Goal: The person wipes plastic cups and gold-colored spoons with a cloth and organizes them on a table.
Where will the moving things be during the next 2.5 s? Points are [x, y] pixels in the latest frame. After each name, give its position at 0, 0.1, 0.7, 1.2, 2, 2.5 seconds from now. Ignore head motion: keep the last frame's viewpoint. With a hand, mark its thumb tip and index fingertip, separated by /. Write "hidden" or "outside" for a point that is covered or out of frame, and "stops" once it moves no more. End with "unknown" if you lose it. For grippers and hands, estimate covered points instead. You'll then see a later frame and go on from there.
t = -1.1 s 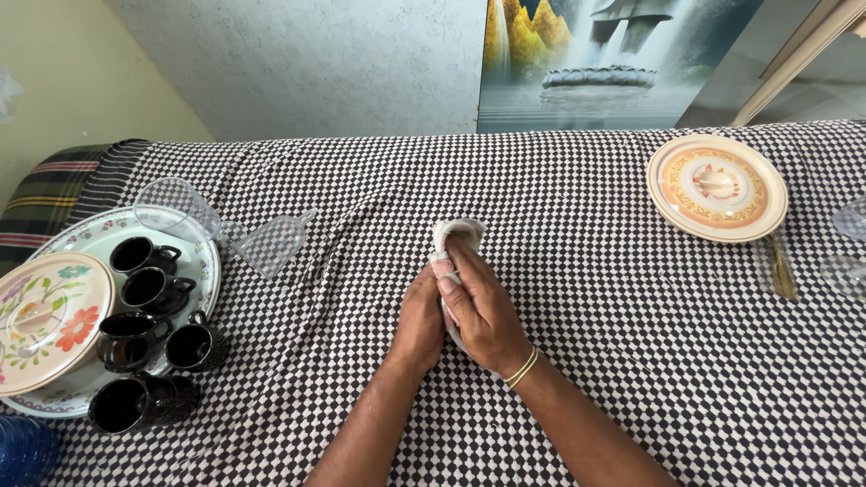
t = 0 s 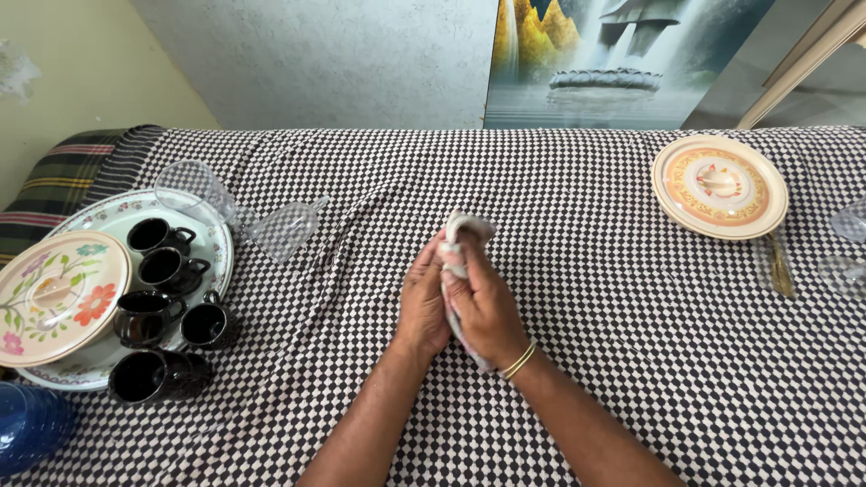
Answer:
white and pink cloth: [457, 254] [470, 249] [486, 265] [458, 264] [456, 275] [446, 277]
left hand: [446, 247]/[454, 227] [459, 252]/[467, 232] [471, 267]/[478, 239] [442, 255]/[467, 244] [435, 253]/[459, 241] [416, 252]/[452, 250]
right hand: [450, 269]/[457, 226] [466, 259]/[473, 216] [464, 261]/[479, 249] [441, 275]/[458, 220] [442, 274]/[441, 242] [438, 289]/[439, 250]

